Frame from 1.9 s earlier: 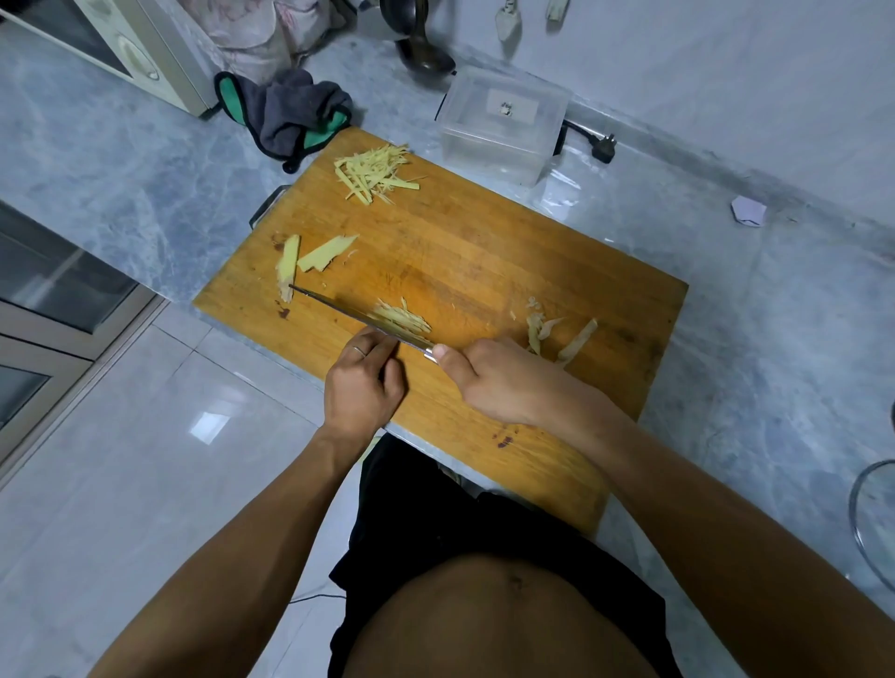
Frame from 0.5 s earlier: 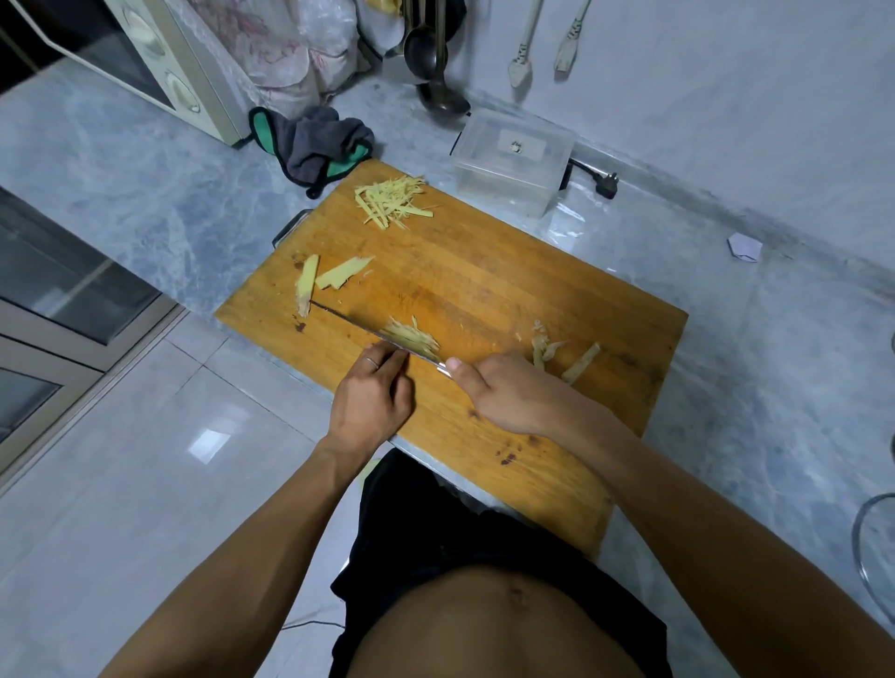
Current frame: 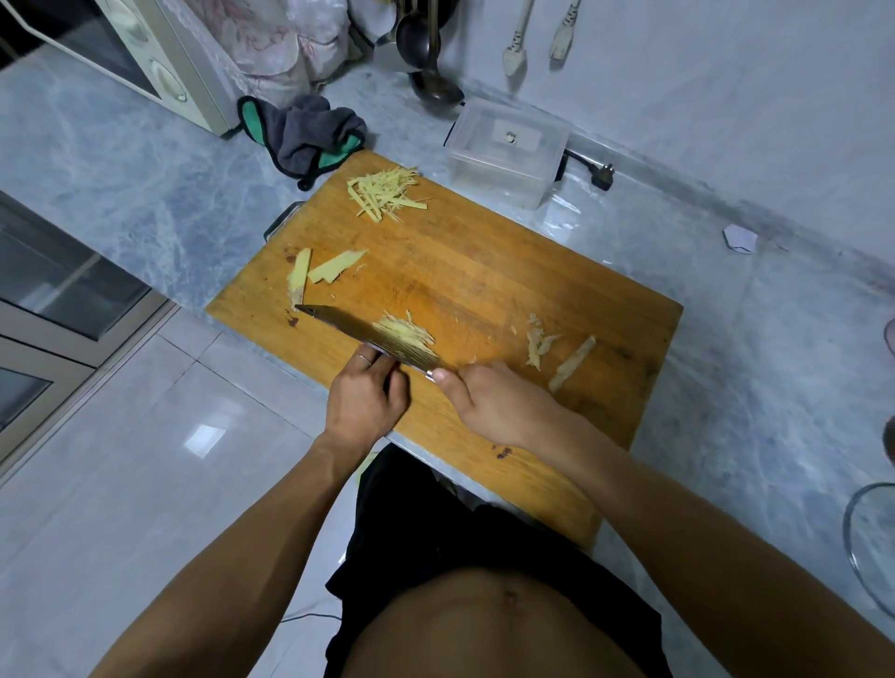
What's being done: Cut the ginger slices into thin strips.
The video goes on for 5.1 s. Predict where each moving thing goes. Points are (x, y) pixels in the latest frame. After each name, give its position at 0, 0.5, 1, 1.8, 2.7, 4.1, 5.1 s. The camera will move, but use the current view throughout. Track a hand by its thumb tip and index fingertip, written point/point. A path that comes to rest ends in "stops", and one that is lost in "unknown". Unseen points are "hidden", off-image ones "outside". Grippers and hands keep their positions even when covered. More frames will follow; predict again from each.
kitchen cleaver: (379, 340) (383, 338) (384, 334) (386, 331) (383, 335) (377, 331) (407, 343)
right hand: (434, 364)/(464, 405) (440, 355)/(478, 404) (440, 351)/(478, 402) (440, 346)/(484, 395) (442, 346)/(488, 389) (427, 343)/(474, 394) (448, 347)/(471, 400)

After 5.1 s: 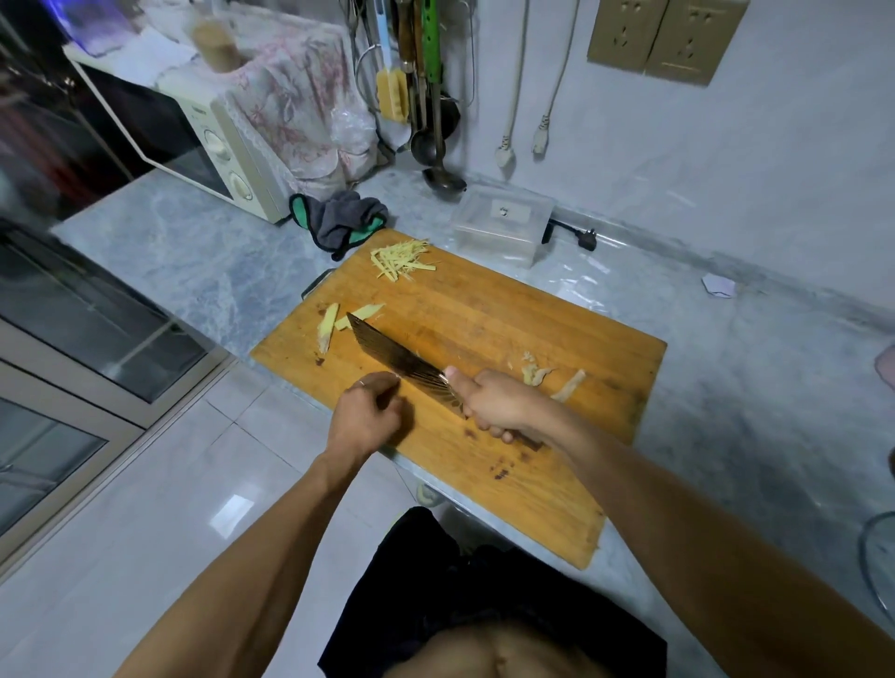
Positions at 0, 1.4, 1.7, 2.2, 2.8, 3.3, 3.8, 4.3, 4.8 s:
kitchen cleaver: (410, 366) (445, 379) (472, 349) (463, 330) (460, 326) (465, 265) (460, 237) (467, 243) (469, 273)
bunch of thin ginger strips: (415, 368) (415, 368) (415, 368) (418, 372) (424, 374) (392, 286) (398, 260) stops
left hand: (399, 397)/(399, 383) (423, 314)/(425, 321) (382, 346)/(390, 342) (398, 375)/(403, 362) (415, 373)/(423, 357) (392, 294)/(386, 297) (395, 240)/(389, 240) (395, 226)/(399, 227) (396, 294)/(412, 291)
right hand: (443, 367)/(467, 419) (486, 428)/(529, 414) (498, 391)/(539, 414) (496, 373)/(536, 398) (490, 366)/(527, 400) (497, 301)/(523, 346) (489, 272)/(508, 317) (497, 280)/(514, 324) (504, 307)/(513, 355)

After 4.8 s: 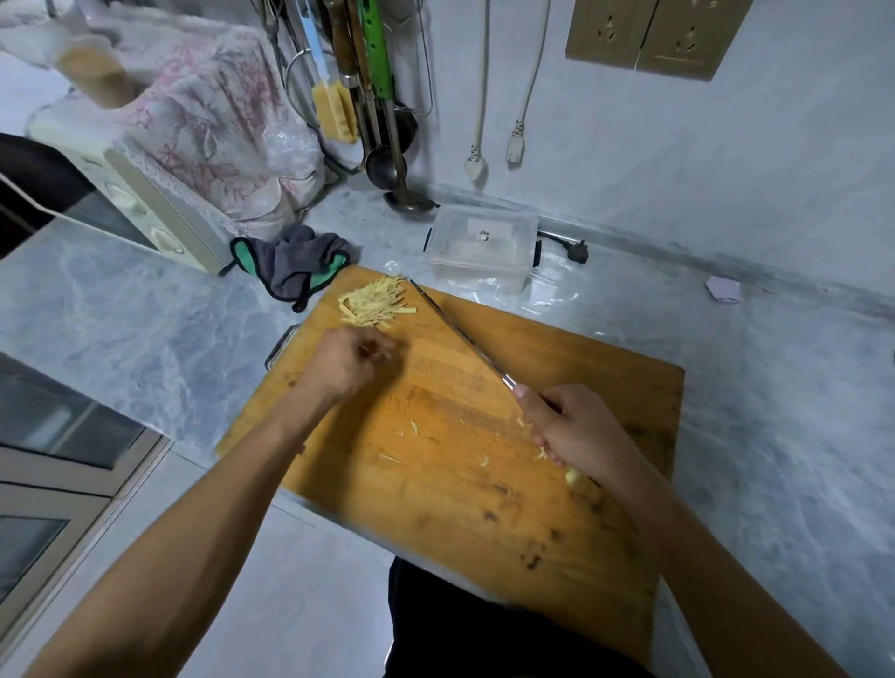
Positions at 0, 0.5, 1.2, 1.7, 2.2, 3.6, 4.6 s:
kitchen cleaver: (467, 340) (461, 370) (452, 362) (442, 322) (427, 329) (407, 383) (424, 391)
long narrow ginger slice: (302, 403) (302, 403) (302, 403) hidden hidden (302, 391) (391, 423)
left hand: (379, 360)/(397, 354) (401, 425)/(411, 426) (385, 432)/(393, 433) (385, 334)/(390, 336) (351, 346)/(356, 346) (308, 407)/(291, 407) (363, 429)/(372, 413)
right hand: (516, 382)/(531, 430) (509, 415)/(523, 463) (496, 409)/(506, 461) (485, 367)/(494, 427) (466, 377)/(474, 429) (453, 425)/(470, 471) (466, 438)/(474, 482)

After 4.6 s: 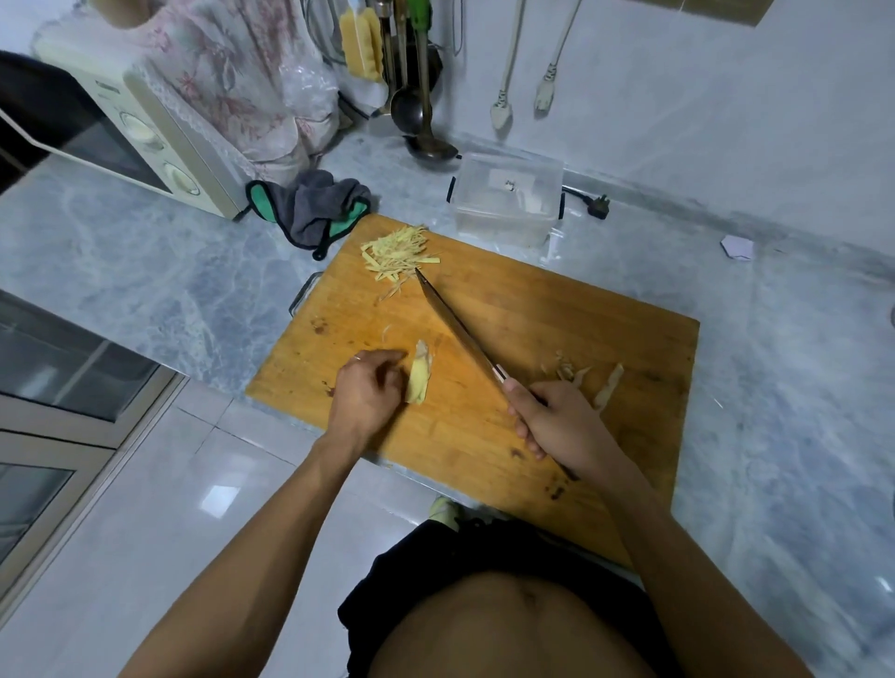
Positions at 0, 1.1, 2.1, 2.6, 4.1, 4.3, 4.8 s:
kitchen cleaver: (461, 333) (467, 332) (460, 337) (417, 356) (386, 368) (384, 377) (386, 381)
wide ginger slice: (415, 380) (415, 380) (460, 381) (431, 382) hidden hidden hidden
long narrow ginger slice: (421, 368) (411, 379) (421, 380) (402, 381) hidden hidden hidden
left hand: (395, 372)/(403, 357) (405, 360)/(421, 361) (417, 371)/(400, 375) (415, 396)/(393, 381) (394, 394)/(405, 382) (384, 406)/(400, 396) (383, 408)/(393, 404)
right hand: (504, 377)/(507, 419) (508, 373)/(509, 412) (511, 374)/(516, 417) (471, 374)/(496, 414) (439, 387)/(481, 429) (435, 398)/(474, 441) (431, 406)/(470, 446)

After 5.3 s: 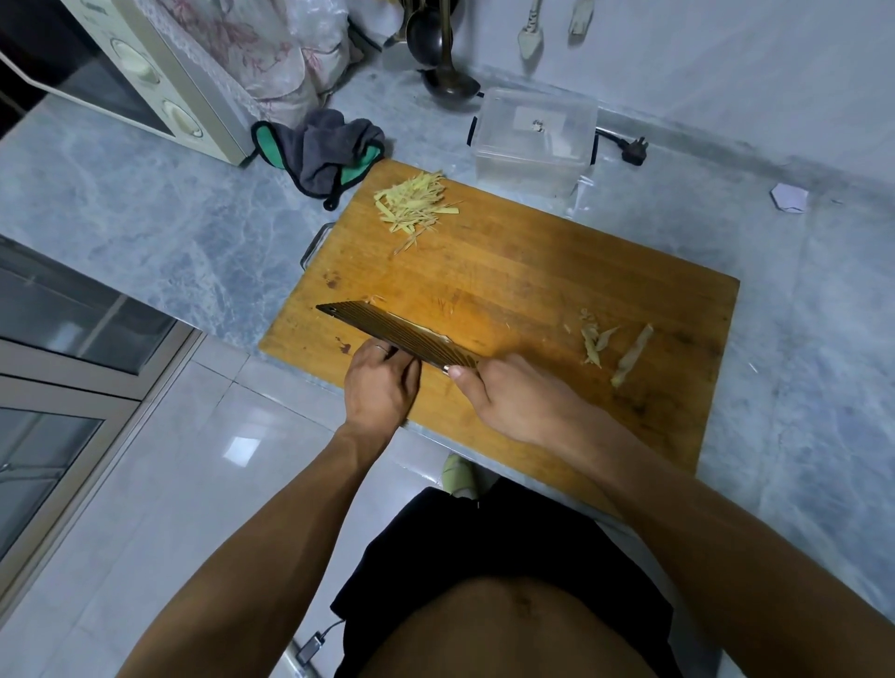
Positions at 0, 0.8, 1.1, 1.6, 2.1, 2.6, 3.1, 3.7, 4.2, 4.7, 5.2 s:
right hand: (450, 363)/(485, 403) (453, 355)/(485, 397) (463, 359)/(491, 399) (457, 355)/(490, 402) (440, 354)/(463, 386) (448, 351)/(485, 398) (439, 352)/(468, 389) (452, 349)/(486, 396) (460, 354)/(497, 399) (447, 355)/(479, 389) (456, 355)/(492, 399)

